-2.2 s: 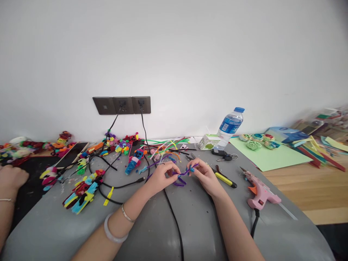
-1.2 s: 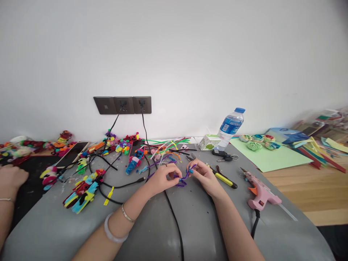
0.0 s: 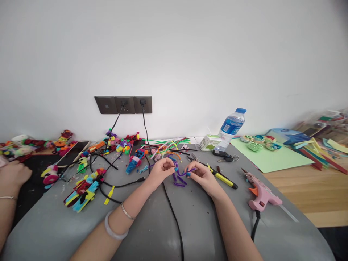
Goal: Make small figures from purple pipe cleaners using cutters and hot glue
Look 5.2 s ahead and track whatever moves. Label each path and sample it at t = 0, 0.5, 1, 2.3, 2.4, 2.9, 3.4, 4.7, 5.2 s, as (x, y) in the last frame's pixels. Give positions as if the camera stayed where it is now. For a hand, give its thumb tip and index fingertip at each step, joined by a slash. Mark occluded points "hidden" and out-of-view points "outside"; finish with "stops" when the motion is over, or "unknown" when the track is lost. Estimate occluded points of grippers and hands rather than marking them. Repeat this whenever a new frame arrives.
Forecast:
left hand: (180, 168)/(173, 167) (183, 176)/(176, 174) (183, 177)/(178, 176) (178, 175)/(180, 174) (178, 174)/(179, 174) (178, 175)/(179, 174) (176, 173)/(177, 173) (177, 170)/(179, 170) (178, 171)/(180, 171)

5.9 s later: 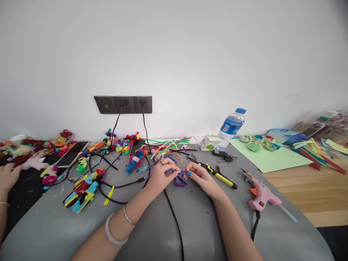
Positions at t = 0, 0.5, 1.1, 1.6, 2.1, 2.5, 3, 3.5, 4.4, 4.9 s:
long purple pipe cleaner: (183, 172) (183, 170) (182, 170) (183, 169) (181, 172) (183, 171) (183, 173) (182, 171) (183, 168) (179, 166)

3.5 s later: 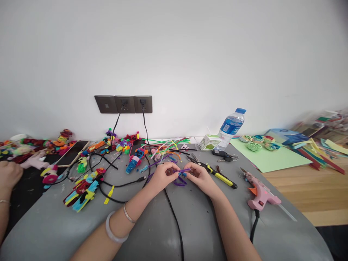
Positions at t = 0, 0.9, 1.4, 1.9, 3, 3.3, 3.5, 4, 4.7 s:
long purple pipe cleaner: (182, 170) (183, 168) (179, 166) (178, 165) (167, 167) (168, 167) (169, 165) stops
pink hot glue gun with orange trigger: (261, 191) (261, 191) (261, 191) hidden (206, 169) (202, 171) (200, 172) stops
left hand: (179, 173)/(180, 173) (177, 170)/(178, 170) (175, 168)/(177, 167) (175, 166)/(176, 165) (170, 160)/(169, 160) stops
right hand: (183, 172)/(185, 173) (192, 169)/(192, 169) unknown

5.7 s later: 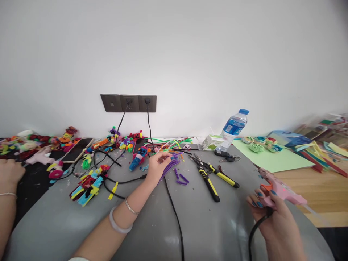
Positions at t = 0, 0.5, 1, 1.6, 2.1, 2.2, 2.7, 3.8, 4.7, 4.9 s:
long purple pipe cleaner: (173, 161) (174, 161) (176, 160) (180, 163) stops
pink hot glue gun with orange trigger: (278, 189) (269, 190) (267, 194) stops
left hand: (172, 157)/(172, 157) (173, 158)/(173, 159) (174, 160)/(175, 160) (177, 162)/(177, 163) (178, 165)/(178, 166) (179, 166)/(179, 167) (178, 165)/(178, 165) (176, 162)/(176, 163) (177, 164)/(178, 161) (179, 166)/(179, 164)
right hand: (264, 188)/(263, 191) (265, 188)/(263, 199) (259, 204)/(270, 206) (192, 165)/(190, 162) (190, 164)/(188, 166) (191, 164)/(189, 166) (189, 165)/(187, 168) (188, 168)/(186, 171) (191, 166)/(190, 169) (190, 167)/(189, 170)

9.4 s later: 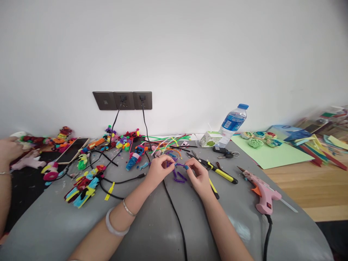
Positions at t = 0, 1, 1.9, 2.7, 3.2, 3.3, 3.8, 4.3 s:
left hand: (173, 164)/(174, 165) (173, 164)/(174, 165) (173, 164)/(174, 164) (174, 164)/(174, 165) (177, 167)/(176, 168) (177, 167)/(177, 169) (180, 166)/(180, 170) (180, 166)/(181, 169)
right hand: (187, 166)/(186, 170) (186, 166)/(185, 170) (185, 167)/(184, 170) (182, 168)/(183, 171) stops

